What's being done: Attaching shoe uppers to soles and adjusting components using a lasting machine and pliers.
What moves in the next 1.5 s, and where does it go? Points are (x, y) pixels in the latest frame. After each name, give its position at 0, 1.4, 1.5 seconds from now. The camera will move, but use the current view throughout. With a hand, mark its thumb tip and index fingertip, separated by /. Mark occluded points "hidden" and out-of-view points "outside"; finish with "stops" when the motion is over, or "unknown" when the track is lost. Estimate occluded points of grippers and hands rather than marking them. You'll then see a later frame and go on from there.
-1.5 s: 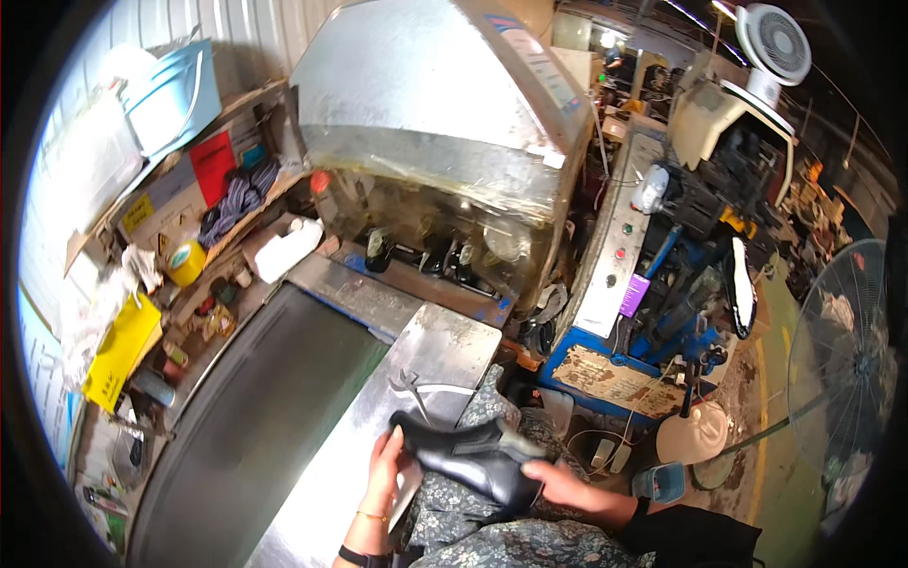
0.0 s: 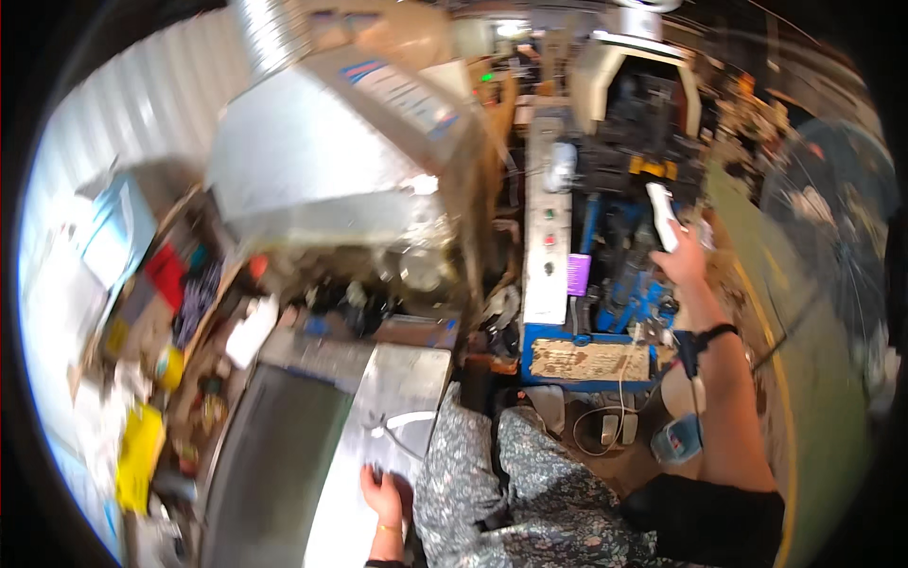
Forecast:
black shoe with white insole: (663, 219) (389, 337) (389, 335)
left hand: (387, 474)/(373, 465) (361, 467)/(349, 451) (361, 464)/(350, 448)
right hand: (659, 259)/(673, 219) (405, 339)/(416, 324) (402, 339)/(413, 325)

